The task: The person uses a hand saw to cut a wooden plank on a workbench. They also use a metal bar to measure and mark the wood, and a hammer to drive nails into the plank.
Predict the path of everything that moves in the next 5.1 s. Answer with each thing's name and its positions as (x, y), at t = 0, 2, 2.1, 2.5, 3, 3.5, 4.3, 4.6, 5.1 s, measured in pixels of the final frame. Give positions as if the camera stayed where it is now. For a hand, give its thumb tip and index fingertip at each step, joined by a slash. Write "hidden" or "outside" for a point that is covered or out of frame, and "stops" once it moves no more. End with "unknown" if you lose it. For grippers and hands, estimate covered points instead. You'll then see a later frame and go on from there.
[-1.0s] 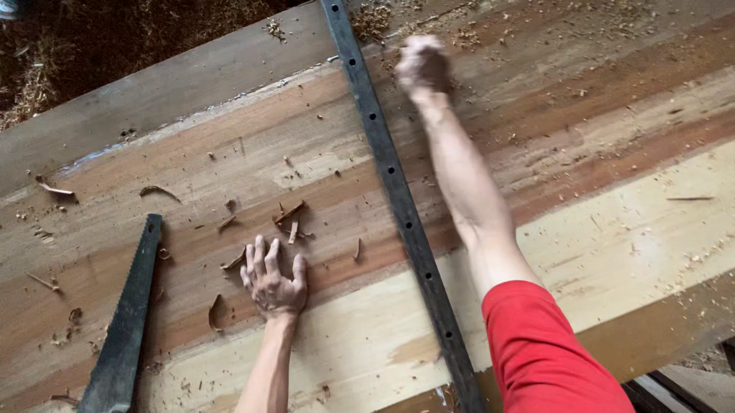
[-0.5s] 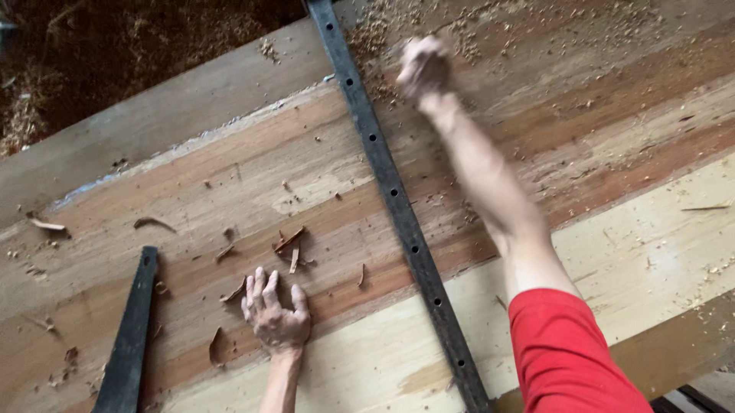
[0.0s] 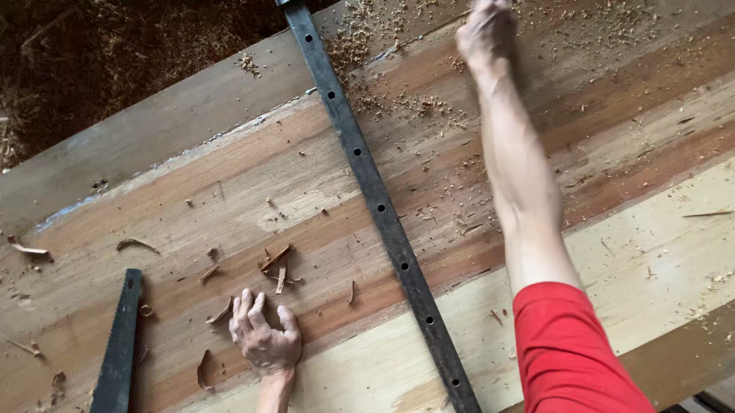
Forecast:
small wooden stick: hidden (255, 146) (204, 177) (228, 153) (275, 140) (313, 248) outside outside outside
left hand: (280, 306)/(260, 294) (197, 310)/(180, 302) (196, 310)/(178, 302) (195, 312)/(180, 303) (194, 313)/(177, 304) (199, 309)/(181, 300) (231, 300)/(193, 288) (398, 409)/(385, 379) (376, 412)/(356, 368)
right hand: (477, 10)/(471, 27) (242, 128)/(249, 126) (211, 172)/(212, 154) (254, 114)/(256, 117) (275, 129)/(282, 128) (298, 246)/(300, 244) outside outside outside

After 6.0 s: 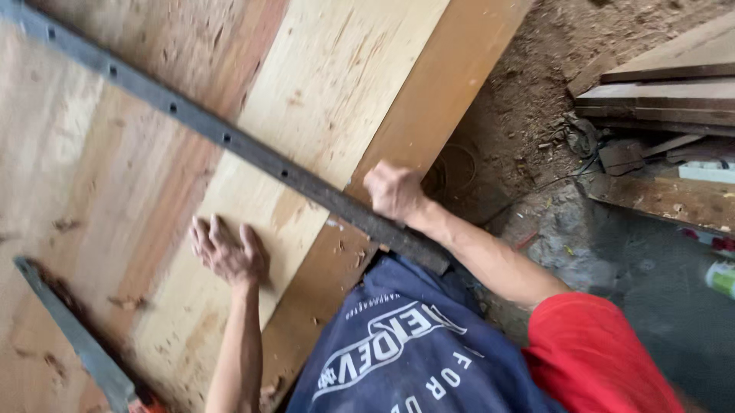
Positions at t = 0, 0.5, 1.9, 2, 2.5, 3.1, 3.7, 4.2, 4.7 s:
small wooden stick: (396, 178) (366, 167) (416, 113) stops
left hand: (246, 228)/(214, 217) (241, 230)/(212, 221) (353, 204)/(337, 190) (397, 215)/(386, 195) (409, 216)/(392, 211) (401, 213)/(389, 211) (401, 215)/(388, 208) (456, 244)/(445, 223) (458, 245)/(441, 224)
right hand: (381, 166)/(383, 176) (367, 175)/(370, 177) (447, 227)/(440, 238) (452, 220)/(444, 237) (464, 211)/(454, 225) (454, 215)/(446, 224) (464, 224)/(461, 230) (450, 222)/(451, 228) (469, 217)/(473, 224)

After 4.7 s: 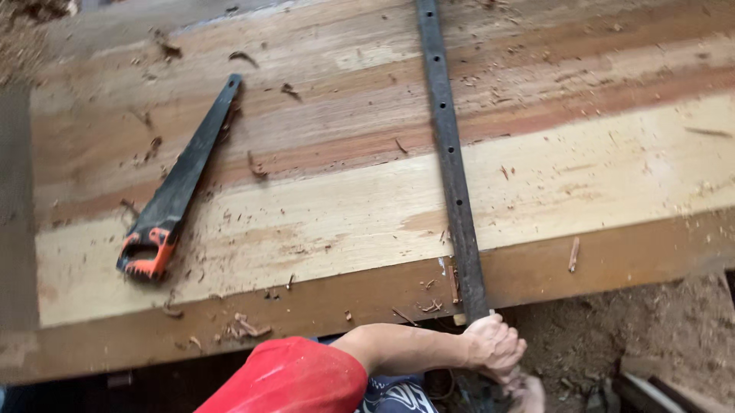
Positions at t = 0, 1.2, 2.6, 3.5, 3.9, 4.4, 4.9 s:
left hand: (511, 369)/(513, 340) (516, 374)/(505, 350) (463, 319)/(502, 324) (479, 323)/(510, 330) (459, 313)/(494, 319) (472, 320)/(496, 324) (469, 320)/(497, 324)
right hand: (517, 361)/(518, 369) (562, 376)/(565, 386) outside (436, 383)/(438, 393) (466, 368)/(474, 360) (516, 371)/(514, 353) (568, 373)/(574, 377)

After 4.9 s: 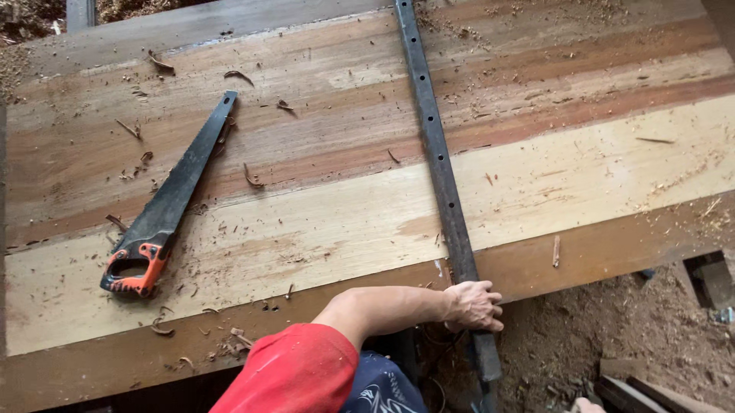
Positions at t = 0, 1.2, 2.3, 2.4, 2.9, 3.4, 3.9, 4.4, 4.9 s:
long metal bar clamp with holes: (432, 124) (432, 124) (432, 124) (432, 124) (462, 229) (431, 136) (451, 122) (439, 101) (421, 167)
left hand: (464, 325)/(491, 326) (460, 322)/(493, 322) (470, 315)/(495, 317) (468, 317)/(496, 318) (415, 306)/(429, 276) (379, 235)/(372, 213) (374, 230)/(368, 212) (373, 226)/(369, 210) (372, 219)/(366, 206)
right hand: (558, 372)/(564, 375) (512, 381)/(540, 370) outside outside (449, 321)/(462, 313) (427, 199)/(455, 187) (456, 188)/(451, 191) (473, 209)/(454, 204) (436, 329)/(427, 316)

